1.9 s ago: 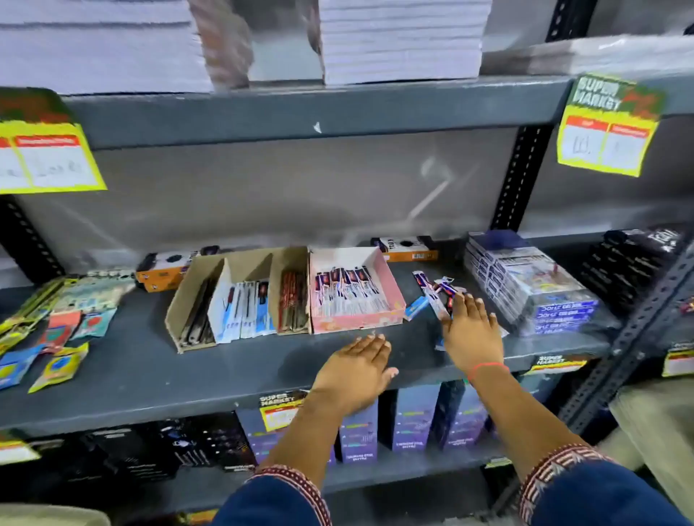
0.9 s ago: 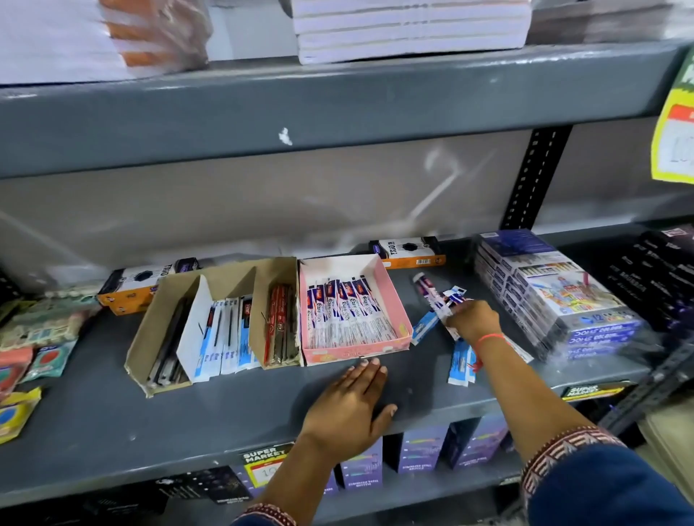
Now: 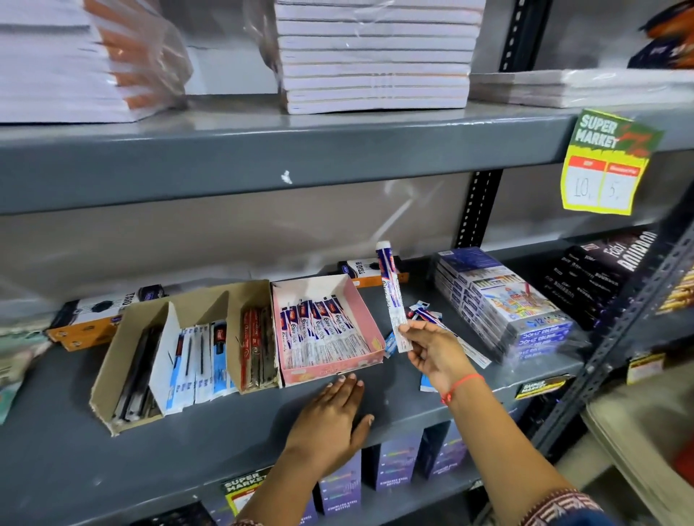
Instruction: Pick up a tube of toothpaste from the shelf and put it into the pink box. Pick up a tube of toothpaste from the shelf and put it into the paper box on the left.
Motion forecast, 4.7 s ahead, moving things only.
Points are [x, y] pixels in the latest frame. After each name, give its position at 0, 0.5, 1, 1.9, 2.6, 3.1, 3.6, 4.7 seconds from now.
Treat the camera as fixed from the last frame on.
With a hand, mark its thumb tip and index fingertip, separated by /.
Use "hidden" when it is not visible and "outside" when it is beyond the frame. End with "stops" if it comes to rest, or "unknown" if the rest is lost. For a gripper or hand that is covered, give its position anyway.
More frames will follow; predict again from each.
white and purple toothpaste packet: [393, 296] [343, 316] [347, 325] hidden hidden hidden hidden hidden
white and purple toothpaste packet: [455, 338] [455, 338] [455, 338] [446, 329] [402, 299] [357, 299] [328, 312] hidden
blue toothpaste packet: [427, 382] [427, 382] [427, 382] [427, 382] [427, 382] [427, 382] [427, 382] [434, 355]
left hand: [375, 408]/[363, 369] [360, 400]/[354, 414] [368, 416]/[358, 389] [333, 423]/[330, 372] [335, 407]/[327, 422] [340, 416]/[329, 373] [331, 405]/[327, 408] [330, 426]/[328, 372]
right hand: [398, 333]/[404, 326] [364, 326]/[357, 321] [379, 323]/[373, 320] [470, 346]/[467, 350] [399, 331]/[404, 323] [368, 326]/[368, 310] [337, 335]/[336, 327] [436, 363]/[440, 363]

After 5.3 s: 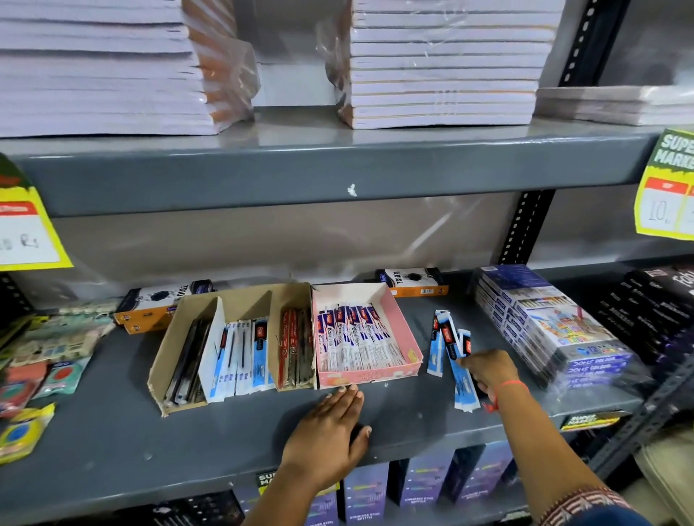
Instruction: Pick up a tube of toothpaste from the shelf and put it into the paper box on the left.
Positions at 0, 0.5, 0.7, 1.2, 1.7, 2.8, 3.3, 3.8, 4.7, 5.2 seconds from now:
blue toothpaste packet: [455, 360] [438, 325] [436, 332] [372, 355] [231, 369] [239, 346] [264, 354] stops
blue toothpaste packet: [467, 356] [467, 356] [467, 356] [467, 356] [467, 356] [467, 356] [467, 356] [467, 356] [463, 372] [457, 379]
left hand: [369, 419]/[363, 379] [372, 424]/[360, 391] [369, 416]/[354, 427] [304, 460]/[293, 396] [162, 466]/[165, 419] [154, 463]/[159, 446] [158, 445]/[159, 447] [275, 439]/[273, 428] [341, 455]/[335, 394] [345, 438]/[335, 395]
right hand: [459, 365]/[472, 370] [429, 342]/[434, 337] [426, 345]/[431, 341] [371, 364]/[375, 361] [266, 368]/[264, 361] [254, 344]/[258, 344] [271, 326]/[274, 325] [426, 361]/[426, 355] [463, 369]/[468, 367] [459, 374]/[465, 379]

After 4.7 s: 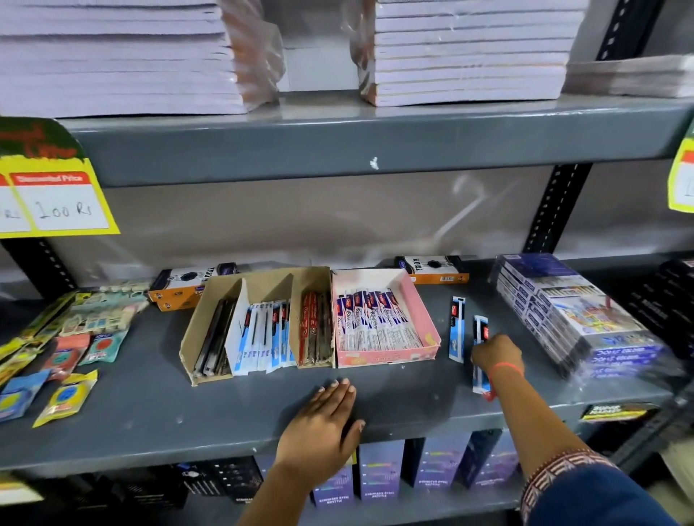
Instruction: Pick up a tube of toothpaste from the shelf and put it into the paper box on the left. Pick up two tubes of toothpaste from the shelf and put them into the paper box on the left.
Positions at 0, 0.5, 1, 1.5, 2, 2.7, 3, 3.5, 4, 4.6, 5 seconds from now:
blue toothpaste packet: [480, 354] [478, 359] [438, 304] [374, 302] [289, 327] [275, 321] [279, 321] [289, 333] stops
blue toothpaste packet: [457, 329] [457, 329] [457, 329] [457, 329] [457, 329] [457, 329] [457, 329] [457, 329] [457, 329] [445, 321] [468, 303]
left hand: [358, 427]/[353, 373] [362, 414]/[353, 374] [362, 414]/[350, 373] [359, 419]/[350, 375] [260, 424]/[269, 386] [194, 422]/[208, 420] [187, 414]/[207, 415] [220, 410]/[229, 428] [328, 410]/[327, 378] [337, 407]/[337, 366] [343, 407]/[340, 364]
right hand: [482, 355]/[487, 354] [477, 359]/[483, 365] [429, 319]/[438, 307] [364, 336]/[368, 314] [297, 341]/[292, 319] [273, 324]/[278, 320] [277, 325]/[280, 324] [280, 304]/[281, 300] [446, 328]/[451, 314] [450, 338]/[459, 343] [458, 329]/[463, 322]

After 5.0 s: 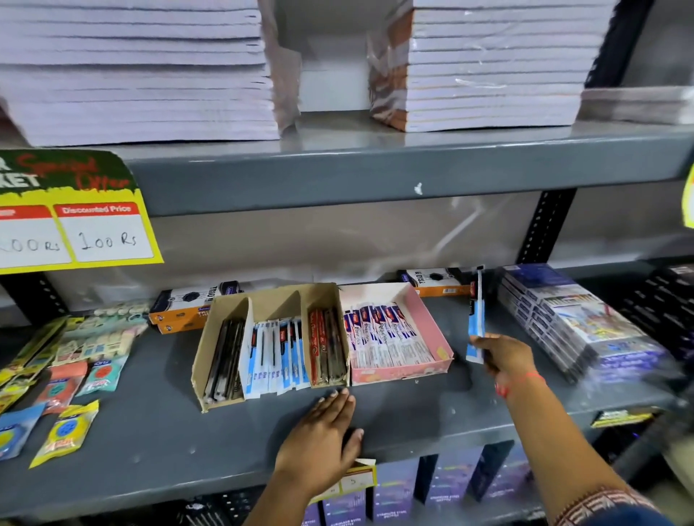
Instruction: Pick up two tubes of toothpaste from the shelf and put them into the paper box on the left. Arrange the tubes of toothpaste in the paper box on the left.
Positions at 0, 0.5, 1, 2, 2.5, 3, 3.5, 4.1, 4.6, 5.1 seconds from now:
blue toothpaste packet: [476, 316] [434, 316] [374, 322] [282, 340] [281, 341] [283, 344] [278, 344] [282, 350] stops
left hand: [364, 427]/[354, 382] [366, 425]/[352, 385] [336, 427]/[335, 390] [190, 425]/[174, 395] [190, 423]/[173, 393] stops
right hand: [468, 341]/[472, 334] [426, 351]/[428, 349] [374, 357]/[380, 347] [284, 359]/[283, 357] [274, 365]/[274, 356] [282, 371]/[280, 353] [286, 377]/[289, 365] [262, 385]/[270, 378] [260, 398]/[272, 384] [276, 377]/[272, 354]

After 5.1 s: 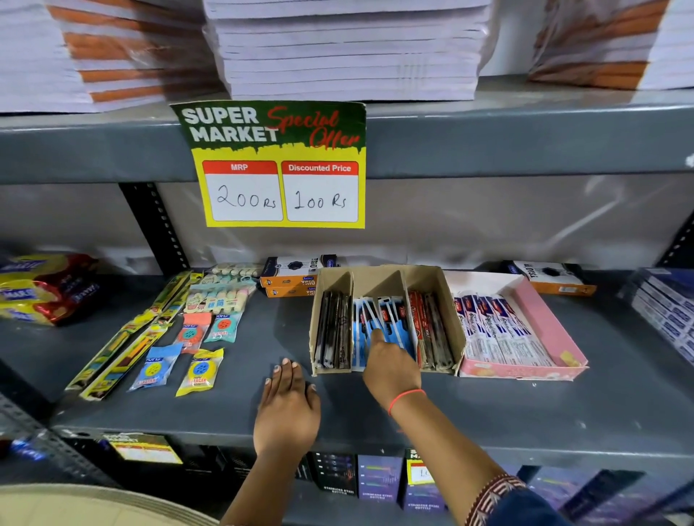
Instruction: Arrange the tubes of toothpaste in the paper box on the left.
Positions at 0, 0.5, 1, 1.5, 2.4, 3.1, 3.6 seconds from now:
blue toothpaste packet: [390, 329] [390, 326] [387, 325] [391, 325] [387, 319] stops
right hand: [386, 355]/[379, 331] [380, 359]/[377, 344] [381, 363]/[368, 345] [380, 367]/[384, 343] [361, 344]/[379, 327] [366, 341]/[378, 317] [362, 333]/[372, 305]

